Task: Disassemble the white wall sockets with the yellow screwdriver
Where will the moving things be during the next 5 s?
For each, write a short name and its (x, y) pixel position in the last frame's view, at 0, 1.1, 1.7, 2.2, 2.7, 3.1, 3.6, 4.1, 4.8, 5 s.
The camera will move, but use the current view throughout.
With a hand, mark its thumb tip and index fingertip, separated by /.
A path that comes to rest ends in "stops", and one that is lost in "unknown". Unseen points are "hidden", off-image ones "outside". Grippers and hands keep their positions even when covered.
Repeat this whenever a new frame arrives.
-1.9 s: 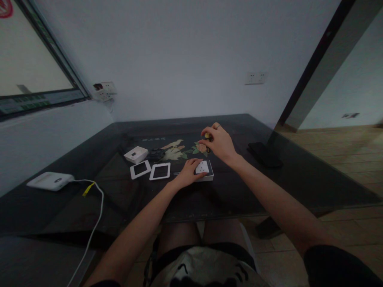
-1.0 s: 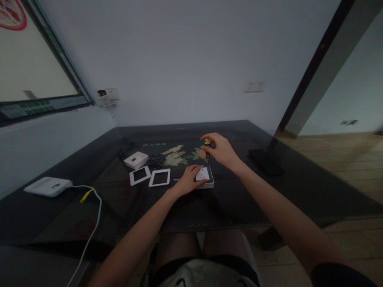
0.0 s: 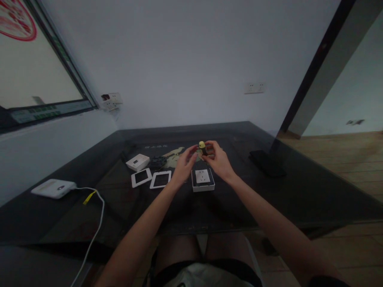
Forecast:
yellow and black screwdriver: (203, 150) (181, 154) (181, 154) (187, 154) (193, 155) (197, 154) (191, 156) stops
left hand: (197, 154)/(199, 147) (179, 147)/(177, 141) (180, 147)/(178, 142) (185, 148)/(184, 139) (192, 150)/(196, 143) (204, 153)/(202, 148) (193, 149)/(197, 141) (197, 150)/(197, 147) (193, 150)/(198, 139) (195, 150)/(200, 143)
right hand: (203, 156)/(204, 146) (200, 189)/(197, 169) (200, 189)/(198, 170) (200, 189)/(197, 170) (201, 186)/(198, 170) stops

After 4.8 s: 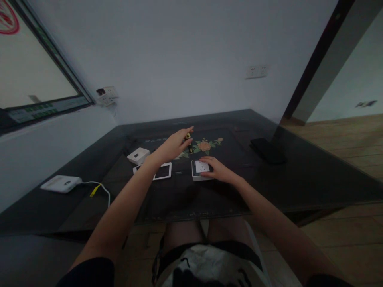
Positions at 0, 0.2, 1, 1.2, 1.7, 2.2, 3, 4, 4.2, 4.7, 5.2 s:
left hand: (191, 140)/(196, 129) (193, 140)/(198, 133) (198, 139)/(198, 137) (193, 141)/(199, 133) (192, 139)/(197, 131) (191, 139)/(195, 134) (196, 141)/(197, 137) (197, 142)/(197, 137) (192, 141)/(197, 131) stops

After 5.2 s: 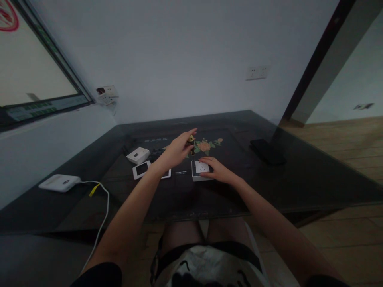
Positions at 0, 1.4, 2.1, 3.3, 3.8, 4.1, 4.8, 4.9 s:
yellow and black screwdriver: (192, 145) (191, 144) (191, 145) (186, 144) (172, 152) (179, 160) hidden hidden
white socket module with grey rim: (202, 167) (202, 167) (202, 167) (202, 167) (200, 166) (200, 165) (201, 158) (200, 157)
left hand: (192, 146)/(199, 131) (194, 143)/(195, 136) (190, 146)/(197, 131) (191, 144)/(191, 135) (174, 151)/(173, 147) (180, 161)/(180, 154) (191, 156)/(194, 158) (193, 157)/(195, 157)
right hand: (200, 176)/(198, 161) (200, 175)/(197, 161) (201, 176)/(198, 161) (201, 175)/(198, 164) (201, 171)/(197, 165) (203, 173)/(197, 166) (205, 165)/(197, 158) (205, 165)/(197, 159)

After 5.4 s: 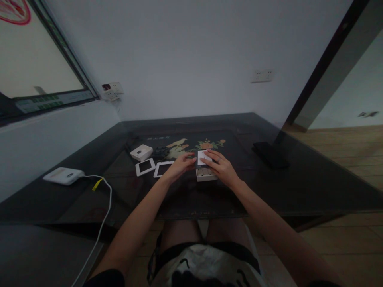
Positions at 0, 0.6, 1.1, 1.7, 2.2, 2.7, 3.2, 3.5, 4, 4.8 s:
white socket module with grey rim: (203, 157) (203, 159) (204, 158) (201, 158) (200, 156) (200, 158) (200, 157) (199, 157) (161, 160) (156, 164)
left hand: (197, 158)/(197, 155) (197, 158)/(195, 158) (192, 154)/(191, 154) (197, 156)/(195, 162) (196, 155)/(193, 162) (196, 155)/(193, 163) (196, 155)/(190, 163) (194, 155)/(189, 162) (157, 156)/(155, 160) (150, 163)/(147, 167)
right hand: (208, 165)/(199, 160) (207, 166)/(198, 161) (207, 165)/(199, 160) (203, 167)/(198, 157) (210, 157)/(209, 147) (208, 160)/(205, 152) (209, 159)/(206, 159) stops

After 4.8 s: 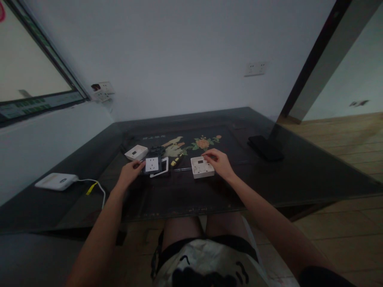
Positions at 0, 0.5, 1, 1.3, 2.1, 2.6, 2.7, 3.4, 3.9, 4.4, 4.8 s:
white socket back box: (202, 167) (202, 167) (202, 167) (202, 167) (202, 167) (202, 167) (199, 167) (190, 150) (176, 147) (173, 148) (173, 148)
left hand: (146, 163)/(143, 167) (149, 166)/(145, 172) (139, 160)/(140, 160) (155, 153)/(159, 152) (169, 153)/(171, 153) (185, 163)/(187, 161) (198, 171)/(199, 161) (195, 155)/(192, 145) (181, 151)/(177, 142) (135, 154)/(136, 151) (132, 160)/(134, 157)
right hand: (205, 157)/(202, 157) (206, 157)/(202, 157) (203, 160)/(200, 157) (202, 160)/(199, 159) (174, 150)/(172, 150) (172, 147)/(171, 148) (180, 143)/(179, 145) (207, 150)/(205, 153) (205, 153)/(203, 155) (181, 166)/(178, 157) (168, 167)/(167, 158)

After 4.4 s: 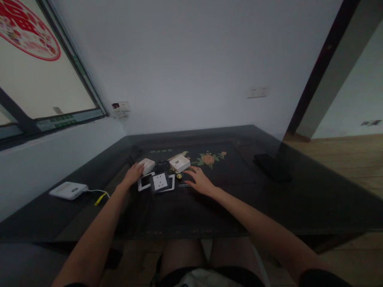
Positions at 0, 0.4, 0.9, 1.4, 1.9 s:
white socket back box: (146, 166) (144, 170) (144, 172) (141, 173) (141, 173)
white socket faceplate frame: (145, 182) (144, 187) (144, 189) stops
left hand: (143, 167)/(145, 164) (140, 173)/(141, 170) (144, 171)/(138, 169) (204, 165)/(208, 168) (205, 171)/(207, 169)
right hand: (186, 182)/(183, 172) (174, 182)/(173, 172) (173, 180)/(172, 170) (206, 163)/(200, 162) (201, 168)/(197, 166)

